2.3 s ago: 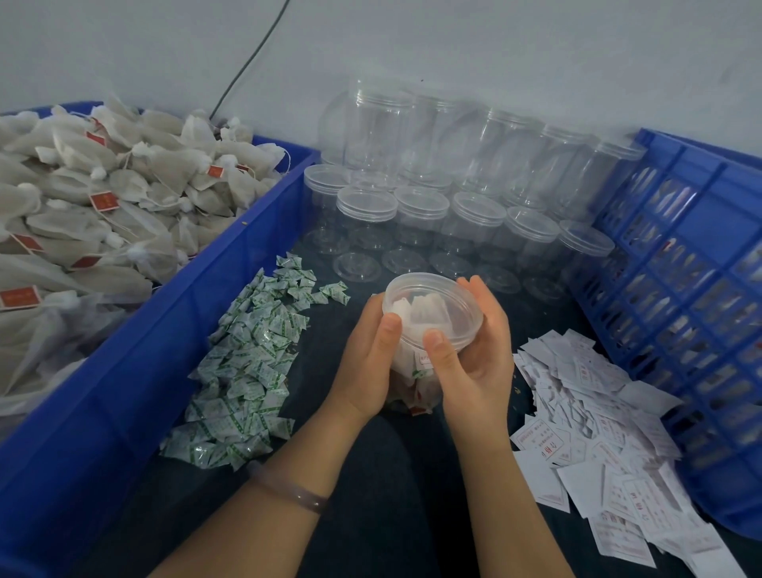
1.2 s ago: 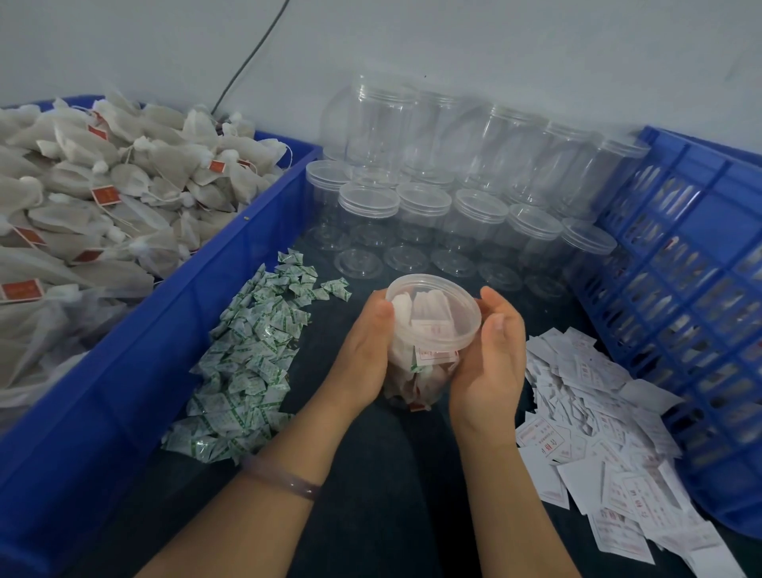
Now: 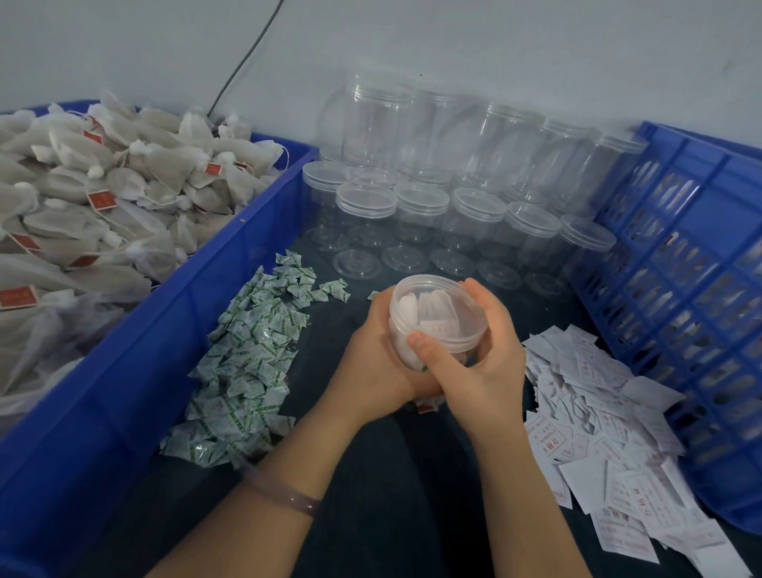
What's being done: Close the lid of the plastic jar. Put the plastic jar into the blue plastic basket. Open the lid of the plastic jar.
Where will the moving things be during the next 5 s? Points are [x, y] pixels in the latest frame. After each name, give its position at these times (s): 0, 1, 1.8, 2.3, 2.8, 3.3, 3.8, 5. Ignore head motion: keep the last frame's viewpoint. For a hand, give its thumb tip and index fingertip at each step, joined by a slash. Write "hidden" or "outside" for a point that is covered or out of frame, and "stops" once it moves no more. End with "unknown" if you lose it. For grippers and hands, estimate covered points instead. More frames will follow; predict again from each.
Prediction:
clear plastic jar filled with tea bags: [429, 355] [434, 355] [440, 350] [431, 343] outside outside outside hidden
clear round plastic lid: [438, 311] [444, 313] [449, 312] [437, 321] outside outside outside hidden
left hand: [461, 376]/[432, 289] [452, 370]/[432, 297] [469, 352]/[444, 295] unknown
right hand: [409, 342]/[459, 279] [399, 342]/[474, 266] [400, 331]/[480, 272] [400, 336]/[470, 290] outside outside outside [365, 208]/[400, 179]

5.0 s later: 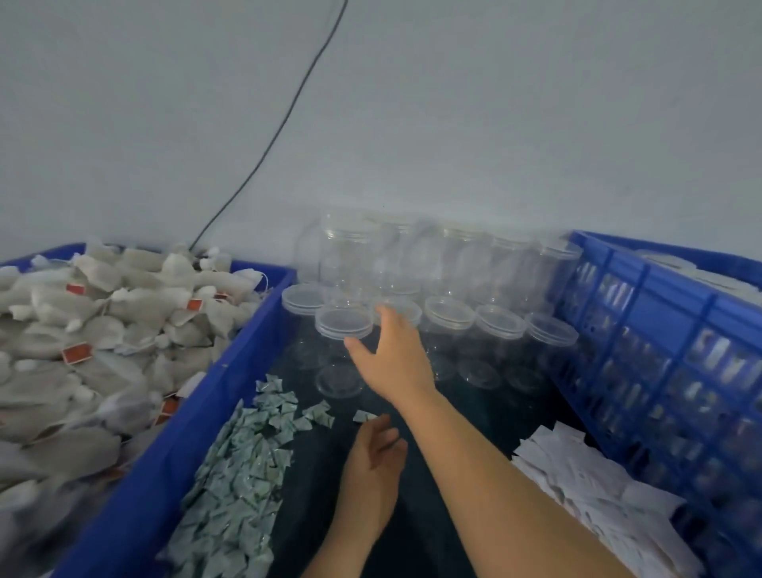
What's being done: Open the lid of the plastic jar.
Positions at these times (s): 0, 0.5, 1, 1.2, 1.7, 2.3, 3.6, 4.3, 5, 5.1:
clear plastic jar: [348, 267] [346, 262] [345, 256] [377, 281] [382, 444] [412, 484] [422, 480] [424, 487] [403, 483] [405, 484]
clear round plastic lid: [350, 229] [350, 229] [345, 220] [383, 238] [382, 393] [423, 436] [444, 448] [446, 459] [414, 430] [416, 432]
left hand: [402, 447]/[395, 426] [398, 447]/[400, 426] [393, 436]/[400, 421] [364, 411]/[379, 404] [351, 424]/[348, 388] [443, 474]/[394, 401] [456, 522]/[427, 405] [450, 538]/[431, 412] [440, 499]/[397, 413] [443, 499]/[398, 413]
right hand: [344, 335]/[374, 302] [311, 283]/[380, 257] [320, 276]/[374, 251] [346, 307]/[400, 277] [359, 494]/[401, 419] [426, 456]/[437, 402] [427, 465]/[438, 407] [410, 469]/[432, 405] [446, 445]/[469, 398] [424, 452]/[462, 397]

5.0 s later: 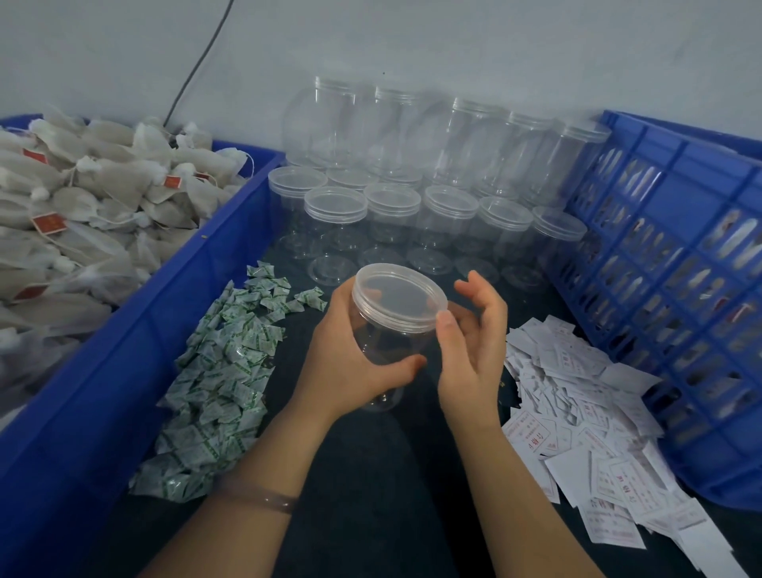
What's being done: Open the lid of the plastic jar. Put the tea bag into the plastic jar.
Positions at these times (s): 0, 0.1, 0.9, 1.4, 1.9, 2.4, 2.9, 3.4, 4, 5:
clear plastic jar: [388, 348] [390, 348] [390, 347] [394, 350] [397, 357] [383, 392] [388, 364] [357, 321] [338, 348] [288, 336]
clear round plastic lid: [400, 297] [403, 298] [402, 296] [412, 301] [426, 306] [415, 318] [459, 314] [417, 344] stops
left hand: [424, 365]/[386, 287] [427, 364]/[386, 287] [427, 364]/[386, 285] [435, 368]/[397, 275] [435, 383]/[412, 288] [405, 388]/[424, 342] [400, 362]/[409, 311] [388, 337]/[346, 268] [348, 384]/[293, 275] [158, 166]/[182, 145]
right hand: [433, 315]/[462, 273] [411, 320]/[455, 272] [433, 314]/[452, 272] [391, 330]/[453, 269] [408, 327]/[457, 263] [423, 326]/[416, 284] [495, 294]/[425, 321] [430, 336]/[452, 315] [303, 384]/[349, 288] [233, 374]/[306, 282]

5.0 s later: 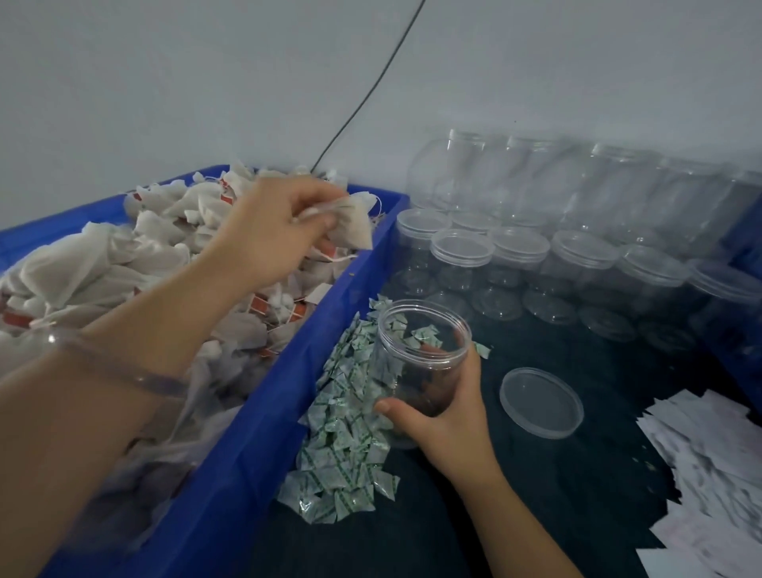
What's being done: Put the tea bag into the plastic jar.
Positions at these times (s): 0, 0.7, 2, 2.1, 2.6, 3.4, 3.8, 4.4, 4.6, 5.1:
white tea bag with red tag: [348, 220] [417, 352] [399, 401] [400, 400] [400, 401] [399, 400] hidden hidden hidden hidden
white tea bag with red tag: hidden hidden hidden hidden [326, 251] [400, 225] [407, 366] [414, 385] [414, 388] [413, 393]
left hand: [332, 216]/[355, 199] [434, 321]/[445, 321] [243, 301]/[235, 282] [238, 290]/[236, 280] [266, 197]/[277, 174] [339, 173]/[332, 154] [417, 297]/[433, 302] [427, 334]/[432, 333] [430, 325]/[430, 344] [235, 285]/[223, 279]

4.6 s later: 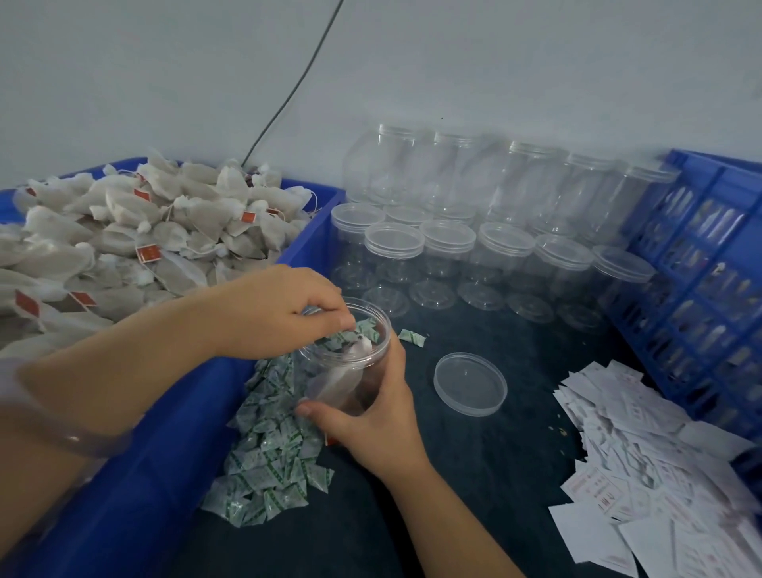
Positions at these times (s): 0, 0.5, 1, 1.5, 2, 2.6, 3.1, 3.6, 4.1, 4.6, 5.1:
white tea bag with red tag: [341, 379] [341, 385] [343, 384] [342, 382] [346, 385] [355, 385] [354, 387] [352, 386] [355, 386] [359, 388] [364, 391]
white tea bag with red tag: hidden hidden hidden [272, 240] [335, 296] [334, 348] [332, 351] [330, 350] [332, 349] hidden hidden
white tea bag with red tag: hidden hidden hidden hidden hidden hidden hidden hidden [227, 222] [337, 348] [336, 363]
left hand: [354, 316]/[357, 335] [153, 286]/[139, 280] [142, 286]/[125, 282] [303, 247]/[300, 230] [365, 304]/[363, 282] [340, 301]/[340, 297] [189, 348]/[176, 330] [186, 325]/[194, 302] [209, 180]/[208, 200] [350, 320]/[355, 313] [350, 339]/[353, 332]

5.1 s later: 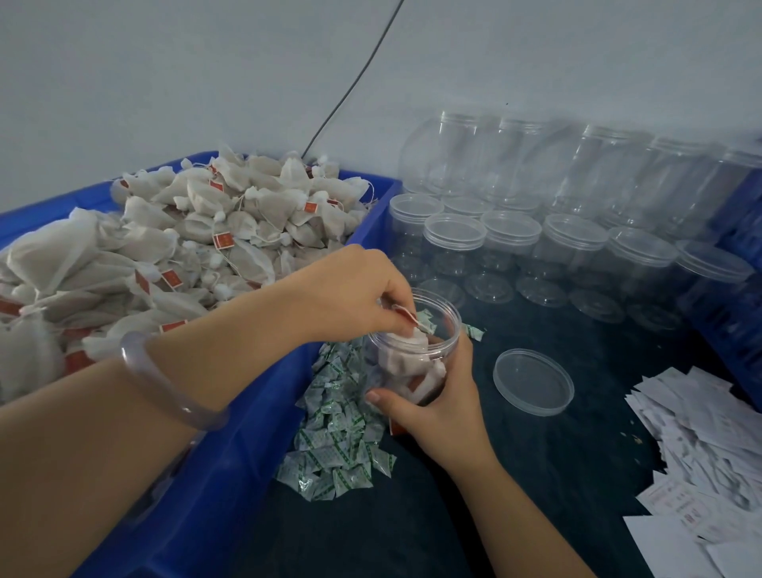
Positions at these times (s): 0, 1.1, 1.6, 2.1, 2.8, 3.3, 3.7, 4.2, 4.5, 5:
clear plastic jar: [410, 360] [410, 359] [409, 359] [401, 360] [402, 363] [402, 364] [403, 369] [482, 351] [492, 376] [505, 374]
white tea bag with red tag: [402, 352] [399, 371] [399, 371] [390, 376] [392, 379] [391, 381] [392, 386] [470, 366] [480, 390] [494, 390]
white tea bag with red tag: hidden hidden hidden [264, 260] [413, 325] [420, 344] [420, 358] [496, 339] [507, 364] [521, 365]
left hand: [417, 329]/[420, 323] [202, 309]/[206, 299] [217, 319]/[199, 303] [263, 237]/[260, 249] [413, 334]/[431, 299] [439, 324]/[435, 286] [435, 338]/[414, 351] [447, 281]/[447, 280] [449, 286]/[466, 284] [478, 224]/[520, 259]
right hand: [369, 396]/[427, 305] [366, 402]/[425, 310] [365, 404]/[424, 310] [357, 414]/[417, 307] [358, 407]/[418, 312] [359, 400]/[410, 321] [356, 406]/[421, 307] [437, 393]/[514, 297] [448, 411]/[509, 332] [459, 408]/[515, 333]

